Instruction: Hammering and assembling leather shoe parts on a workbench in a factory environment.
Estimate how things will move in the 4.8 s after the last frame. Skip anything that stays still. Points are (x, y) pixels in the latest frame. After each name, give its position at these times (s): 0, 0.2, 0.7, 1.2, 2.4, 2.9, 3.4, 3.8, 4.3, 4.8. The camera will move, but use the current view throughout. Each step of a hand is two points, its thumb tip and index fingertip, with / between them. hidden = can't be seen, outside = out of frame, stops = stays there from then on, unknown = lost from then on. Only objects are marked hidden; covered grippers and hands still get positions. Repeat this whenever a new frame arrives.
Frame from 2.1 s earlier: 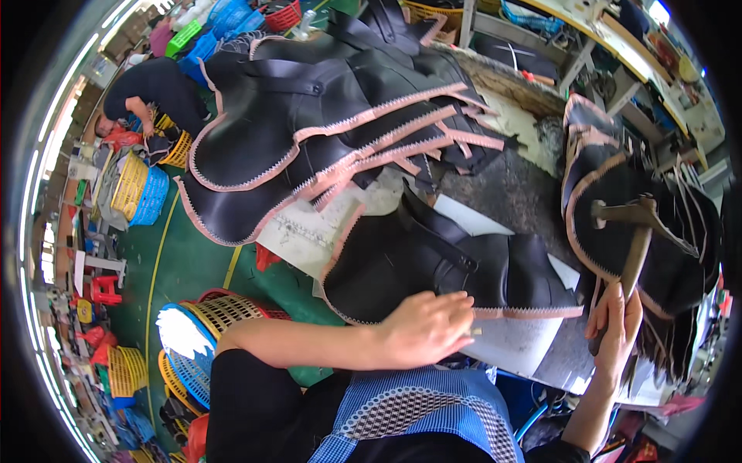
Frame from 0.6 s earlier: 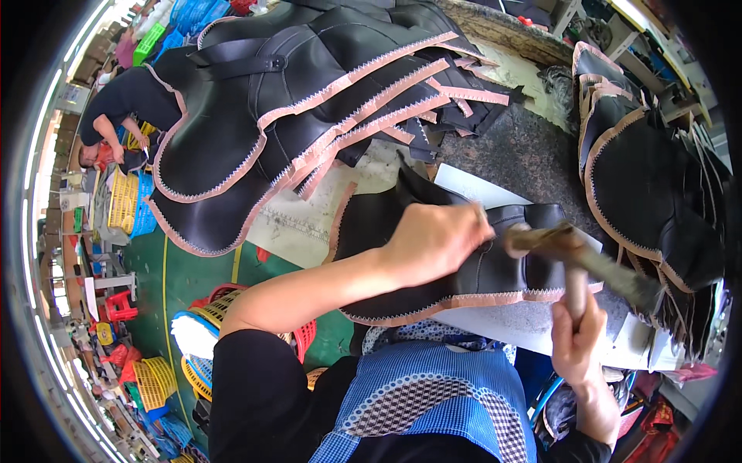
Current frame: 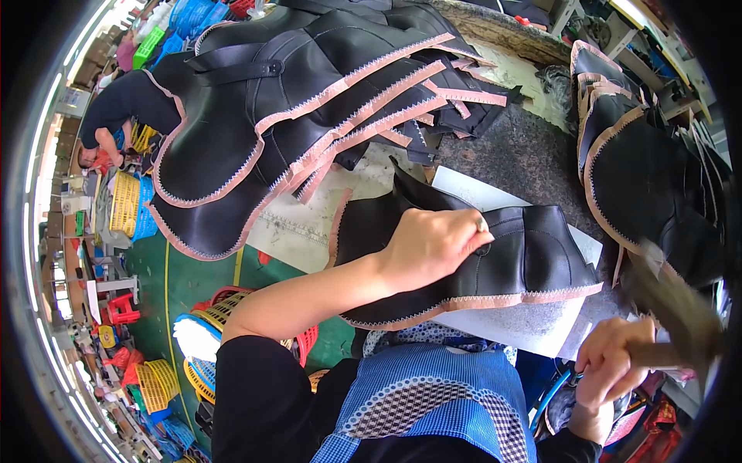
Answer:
wooden-handled hammer: (678, 336) (563, 262) (529, 266) (639, 291) (594, 223) (662, 233) (675, 156) hidden hidden hidden
small metal hole punch: (481, 229) (485, 226) (456, 210) (468, 228) (415, 158) (455, 258) (476, 329) (452, 312) (421, 289) (398, 273)
black leather boot upper with pink trim: (464, 269) (459, 271) (449, 266) (453, 268) (448, 260) (537, 233) (668, 188) (646, 220) stops
left hand: (485, 239)/(474, 232) (483, 229)/(470, 227) (463, 216)/(460, 218) (472, 240)/(464, 232) (431, 177)/(429, 185) (364, 256)/(317, 289) (479, 351)/(471, 339) (543, 304)/(543, 288) (463, 312)/(448, 304) (409, 284)/(397, 288)
right hand: (605, 344)/(590, 355) (551, 306)/(558, 286) (530, 304)/(541, 304) (582, 318)/(574, 333) (570, 274)/(573, 280) (616, 313)/(640, 280) (661, 186)/(668, 182) unknown

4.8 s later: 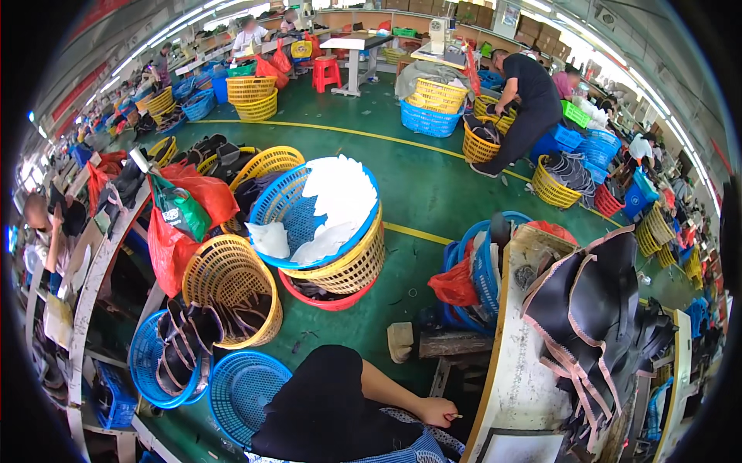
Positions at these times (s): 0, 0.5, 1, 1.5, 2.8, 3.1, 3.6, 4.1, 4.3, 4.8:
small metal hole punch: (456, 417) (451, 421) (512, 427) hidden outside outside outside outside outside (538, 458)
black leather boot upper with pink trim: (605, 301) (605, 301) (605, 301) (605, 301) outside stops
left hand: (446, 427)/(440, 417) (442, 430)/(437, 422) (500, 457)/(529, 459) (577, 411)/(578, 410) outside outside outside outside outside (538, 462)/(531, 462)

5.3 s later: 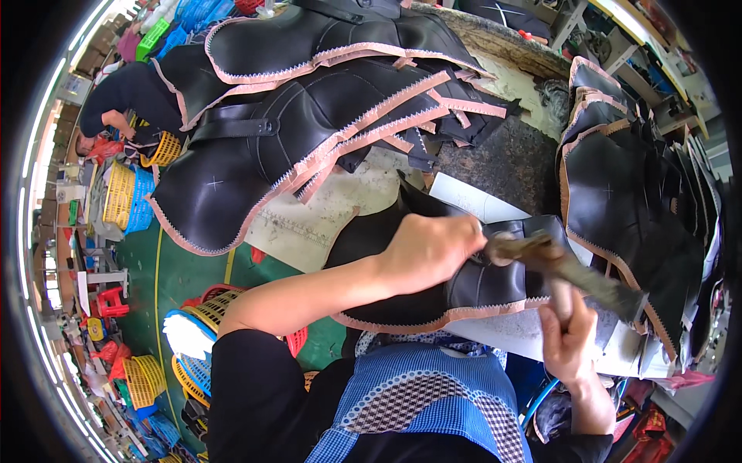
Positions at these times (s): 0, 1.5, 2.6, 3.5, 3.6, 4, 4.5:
wooden-handled hammer: (558, 273) (695, 159) (693, 234) (528, 279) (528, 280) (542, 266) (588, 252)
small metal hole punch: (480, 235) (451, 215) outside (446, 230) (450, 231) (450, 231) (450, 222)
black leather boot upper with pink trim: (452, 278) (599, 186) (631, 214) (628, 207) stops
black leather boot upper with pink trim: (315, 32) (315, 32) outside (436, 274) stops
left hand: (476, 246)/(472, 237) (465, 244)/(454, 219) outside (456, 240)/(454, 242) (455, 237)/(453, 239) (455, 241)/(454, 242) (454, 227)/(450, 230)
right hand: (543, 309)/(546, 286) (673, 225)/(688, 235) (666, 268)/(681, 263) (537, 328)/(549, 331) (537, 320)/(547, 325) (543, 318)/(555, 322) (564, 299)/(564, 308)

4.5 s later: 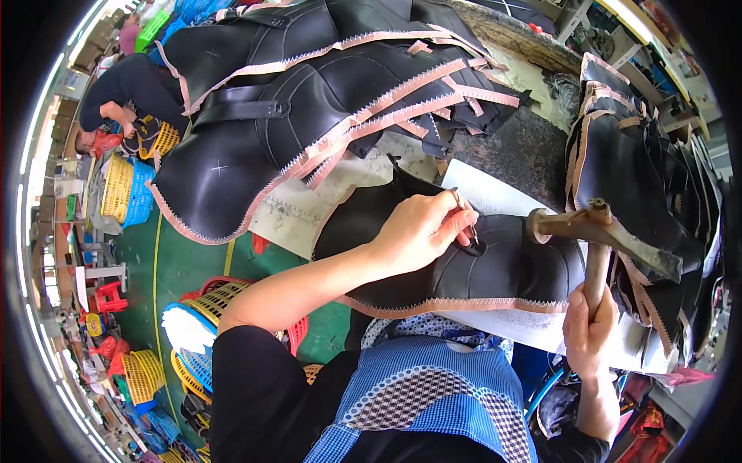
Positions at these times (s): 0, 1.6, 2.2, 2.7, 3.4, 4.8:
wooden-handled hammer: (599, 245) (587, 245) (533, 273) (488, 189) (668, 187) (670, 239)
small metal hole punch: (465, 213) (452, 204) (470, 234) (415, 289) hidden (464, 311)
black leather boot upper with pink trim: (446, 266) (444, 267) (446, 271) (489, 291) (628, 191) (637, 200)
black leather boot upper with pink trim: (284, 37) (284, 37) (284, 37) (284, 37) (284, 37) (465, 253)
left hand: (470, 218)/(464, 221) (463, 210)/(455, 212) (476, 242)/(466, 236) (417, 255)/(402, 257) (516, 324)/(520, 301) (462, 306)/(449, 297)
right hand: (576, 291)/(575, 301) (560, 291)/(561, 298) (556, 321)/(553, 303) (492, 285)/(514, 263) (652, 200)/(658, 205) (634, 287)/(626, 289)

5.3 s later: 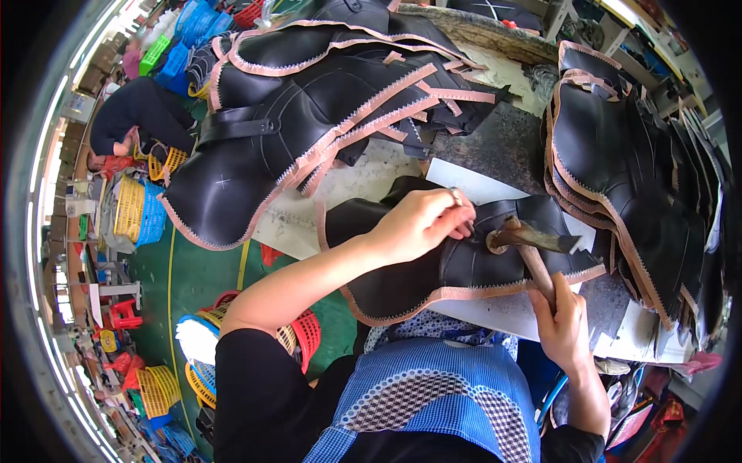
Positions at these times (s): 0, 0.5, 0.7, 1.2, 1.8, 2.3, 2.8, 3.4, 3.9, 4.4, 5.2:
wooden-handled hammer: (531, 252) (542, 249) (668, 304) (583, 239) (600, 232) (633, 237) (588, 221) (568, 225) (485, 222) (684, 170) (663, 207)
small metal hole punch: (463, 207) (465, 213) (480, 232) (468, 204) (455, 200) (459, 208) (455, 199) (434, 174) (418, 346) (366, 246) (315, 141)
black leather boot upper with pink trim: (452, 257) (453, 255) (454, 262) (455, 259) (451, 259) (451, 259) (454, 260) (452, 259) (454, 299) (629, 177) (623, 183)
left hand: (472, 209)/(469, 225) (470, 222)/(469, 223) (479, 242)/(474, 233) (476, 210)/(471, 215) (463, 199)/(460, 209) (464, 222)/(460, 218) (464, 202)/(459, 209) (445, 184)/(442, 189) (415, 302)/(414, 298) (510, 336)/(518, 313) (308, 146)/(297, 128)
right hand: (535, 297)/(546, 297) (549, 296)/(559, 302) (581, 316)/(580, 318) (566, 284)/(568, 294) (573, 278)/(571, 290) (589, 286)/(583, 311) (566, 271)/(566, 280) (554, 271)/(557, 277) (502, 308)/(529, 285) (665, 195)/(672, 193) (636, 246)/(629, 243)

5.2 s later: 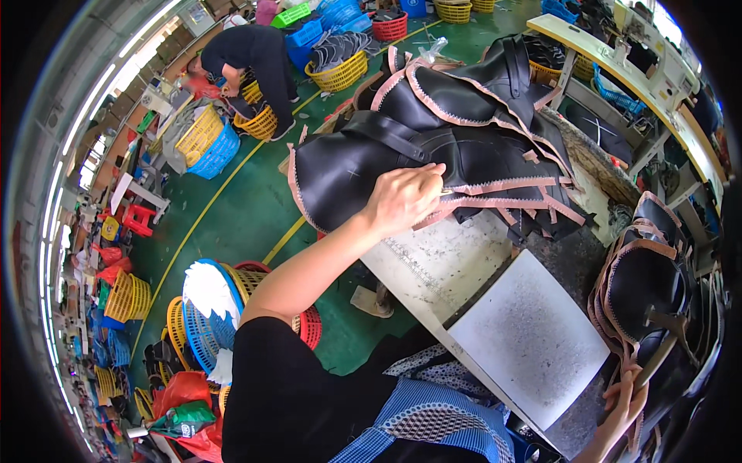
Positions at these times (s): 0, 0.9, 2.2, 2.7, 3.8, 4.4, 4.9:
wooden-handled hammer: (665, 345) (534, 221) (570, 361) (563, 368) (579, 378) (591, 359) (562, 364)
small metal hole punch: (445, 191) (439, 178) (534, 310) (529, 310) hidden (522, 302) hidden
black leather boot upper with pink trim: (412, 168) (454, 222) (506, 347) stops
black leather boot upper with long strap: hidden (474, 152) (469, 223) stops
left hand: (436, 192)/(438, 173) (463, 184)/(437, 197) (540, 315)/(536, 318) (532, 319)/(528, 319) (533, 336)/(531, 326) (525, 307)/(519, 310) (522, 333)/(522, 324)
right hand: (634, 370)/(630, 367) (532, 270)/(534, 281) (560, 405)/(563, 413) (554, 403)/(556, 409) (560, 404)/(562, 398) (567, 390)/(566, 392) (559, 398)/(562, 387)

